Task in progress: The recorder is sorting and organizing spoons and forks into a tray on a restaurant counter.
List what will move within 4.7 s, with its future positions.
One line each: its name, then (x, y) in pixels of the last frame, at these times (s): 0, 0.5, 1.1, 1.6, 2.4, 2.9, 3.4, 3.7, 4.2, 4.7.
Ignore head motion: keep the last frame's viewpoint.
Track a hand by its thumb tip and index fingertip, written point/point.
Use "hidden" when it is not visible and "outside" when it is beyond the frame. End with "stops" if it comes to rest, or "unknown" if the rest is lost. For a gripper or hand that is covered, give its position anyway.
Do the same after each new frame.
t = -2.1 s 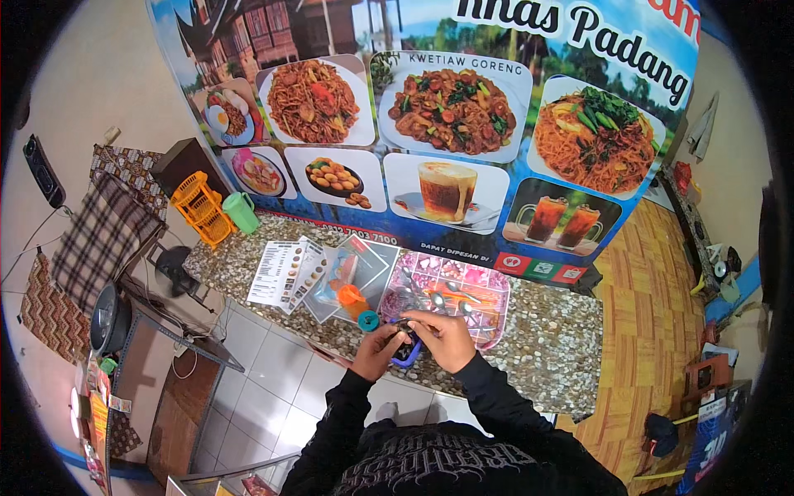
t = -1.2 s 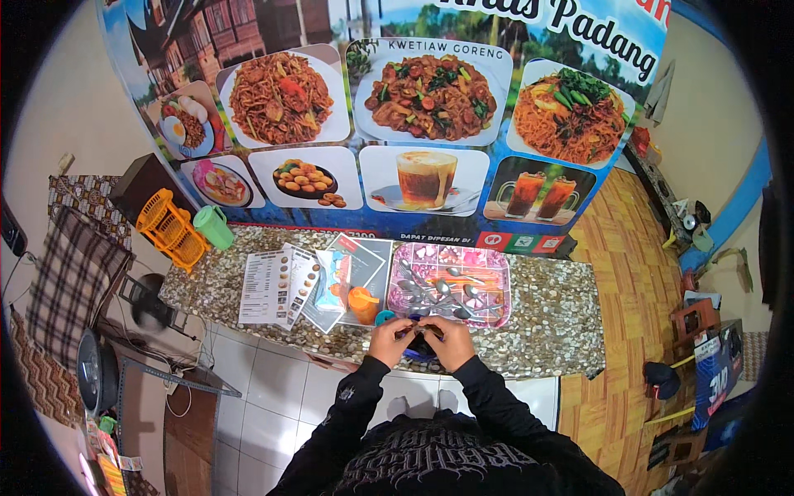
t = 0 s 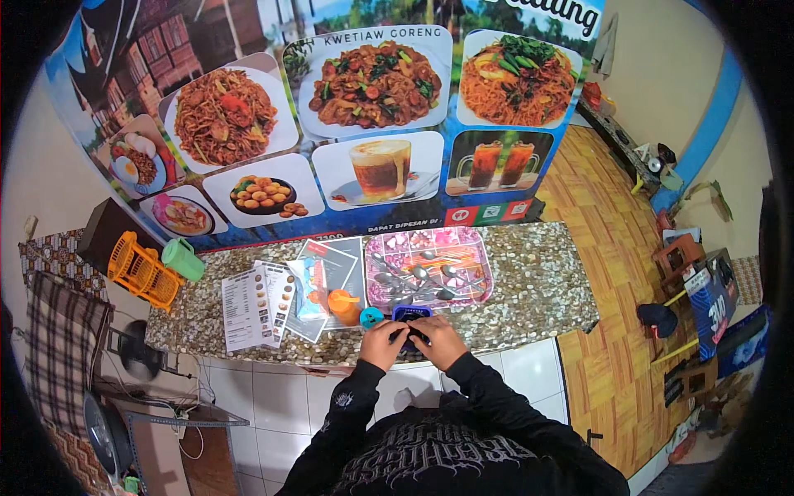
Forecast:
bunch of metal spoons: (433, 284) (433, 284) (433, 284) (437, 291) (448, 280) (452, 293) (452, 287) (456, 283) (456, 287) (429, 303)
left hand: (406, 331)/(404, 326) (432, 325)/(430, 316) (455, 307)/(447, 302) (441, 305)/(431, 301) (447, 300)/(446, 281) (450, 297)/(451, 287) (450, 294)/(448, 289) (451, 283)/(453, 276) (464, 290)/(458, 283) (433, 305)/(432, 300)
right hand: (414, 339)/(412, 324) (438, 336)/(440, 321) (468, 303)/(467, 290) (447, 301)/(447, 292) (460, 295)/(461, 275) (460, 300)/(457, 290) (460, 298)/(455, 289) (465, 292)/(462, 293) (473, 305)/(464, 305) (458, 313)/(446, 303)

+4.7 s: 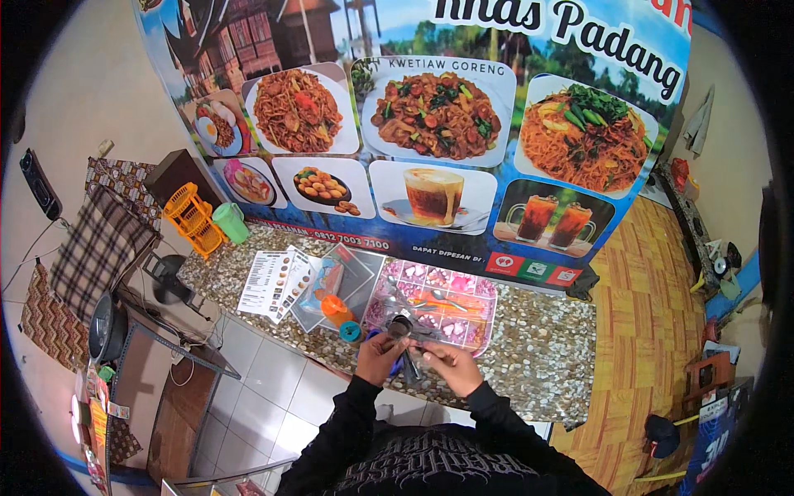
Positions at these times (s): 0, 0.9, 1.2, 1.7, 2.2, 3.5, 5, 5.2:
bunch of metal spoons: (404, 339) (372, 335) (379, 342) (379, 340) (376, 341) (370, 352) hidden hidden
left hand: (405, 342)/(408, 337) (383, 339)/(385, 330) (382, 348)/(384, 341) (386, 354)/(387, 342) (388, 346)/(388, 337) (382, 357)/(381, 341) (401, 328)/(402, 325) (402, 329)/(405, 323)
right hand: (426, 359)/(422, 345) (388, 339)/(387, 328) (391, 343)/(391, 334) (391, 339)/(393, 331) (387, 339)/(389, 331) (383, 358)/(387, 348) (409, 335)/(410, 323) (411, 339)/(410, 328)

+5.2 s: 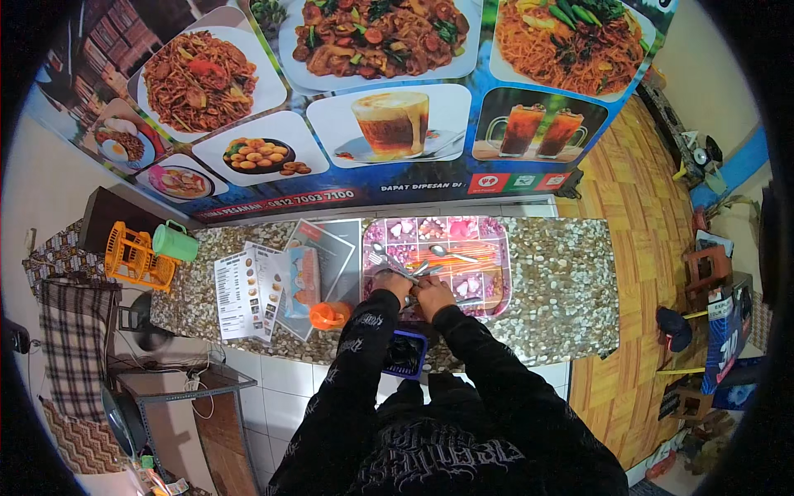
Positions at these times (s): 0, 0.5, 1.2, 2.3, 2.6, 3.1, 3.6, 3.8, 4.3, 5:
bunch of metal spoons: (411, 291) (410, 293) (403, 294) (404, 296) (403, 296) (404, 296) (406, 293) (407, 290) (393, 293) (361, 358)
left hand: (403, 295)/(404, 287) (396, 296)/(398, 290) (400, 291)/(398, 290) (400, 297)/(397, 292) (399, 296)/(396, 290) (400, 298)/(397, 292) (390, 298)/(393, 292) (394, 296)/(398, 285) (386, 301)/(374, 272) (365, 351)/(360, 357)
right hand: (417, 305)/(412, 291) (414, 299)/(415, 292) (408, 301)/(410, 295) (408, 304)/(410, 295) (407, 304)/(409, 296) (409, 304)/(412, 298) (413, 298)/(406, 292) (420, 295)/(412, 289) (415, 307)/(407, 303) (392, 365)/(392, 341)

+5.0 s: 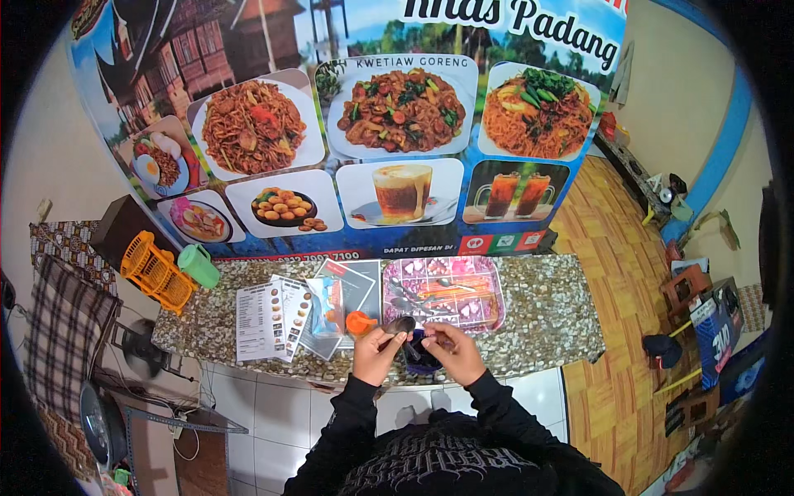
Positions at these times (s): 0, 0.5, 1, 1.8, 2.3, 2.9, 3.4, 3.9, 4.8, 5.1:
bunch of metal spoons: (406, 331) (429, 343) (437, 338) (424, 336) (425, 336) (428, 345) (430, 349) (424, 356) hidden hidden
left hand: (403, 336)/(397, 345) (421, 343)/(424, 331) (430, 340)/(432, 329) (418, 329)/(417, 313) (425, 332)/(427, 323) (424, 338)/(431, 327) (421, 348)/(431, 334) (423, 358)/(425, 344) (459, 360)/(456, 349) (452, 346)/(447, 338)
right hand: (426, 344)/(425, 327) (438, 347)/(435, 332) (447, 338)/(447, 328) (430, 343)/(435, 327) (429, 341)/(440, 326) (431, 351)/(439, 333) (435, 360)/(436, 350) (433, 373)/(437, 353) (488, 352)/(487, 335) (471, 340)/(466, 329)

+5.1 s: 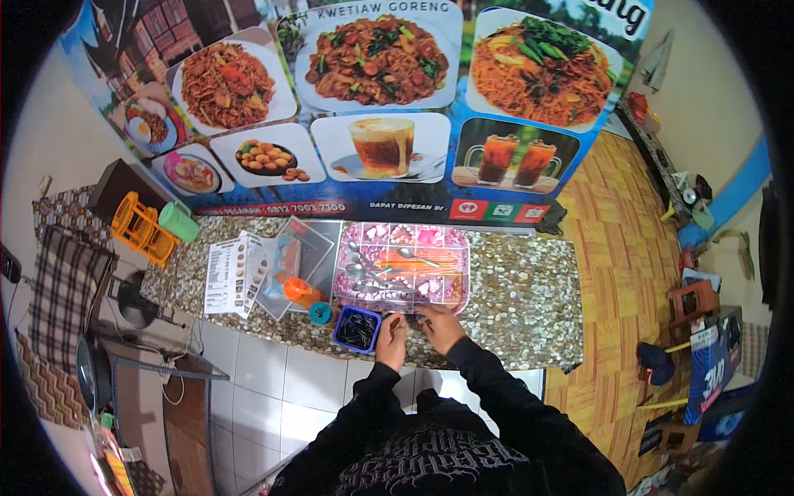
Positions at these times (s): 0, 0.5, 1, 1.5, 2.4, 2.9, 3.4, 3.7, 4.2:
bunch of metal cutlery: (378, 289) (387, 293) (383, 288) (401, 302) (390, 299) (404, 303) (407, 306) (405, 305) (425, 301)
left hand: (402, 324)/(400, 315) (411, 314)/(399, 305) (406, 311)/(397, 305) (412, 313)/(400, 303) (394, 302)/(389, 301) (407, 309)/(395, 298) (408, 313)/(403, 301) (407, 309)/(401, 308) (417, 298)/(423, 296)
right hand: (423, 323)/(419, 309) (407, 309)/(400, 303) (402, 294)/(395, 281) (431, 306)/(432, 298) (408, 294)/(402, 282) (427, 306)/(424, 294) (425, 306)/(423, 297) (429, 307)/(425, 296) (426, 313)/(427, 303)

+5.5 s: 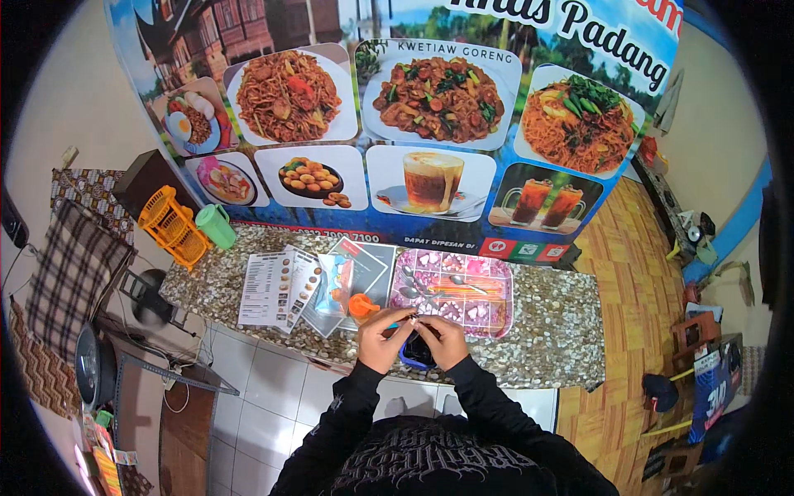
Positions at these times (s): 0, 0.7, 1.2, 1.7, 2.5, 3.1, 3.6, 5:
bunch of metal cutlery: (412, 324) (423, 332) (422, 336) (421, 342) (418, 344) hidden hidden hidden
left hand: (409, 322)/(409, 310) (418, 329)/(417, 322) (417, 332)/(420, 326) (414, 334)/(419, 328) (414, 355)/(417, 343) (417, 357)/(418, 345) (420, 316)/(420, 308) (410, 302)/(404, 302)
right hand: (417, 327)/(416, 319) (433, 336)/(434, 330) (429, 342)/(431, 334) (430, 346)/(433, 338) (419, 361)/(424, 337) (423, 362)/(427, 338) (442, 335)/(449, 318) (420, 308)/(421, 302)

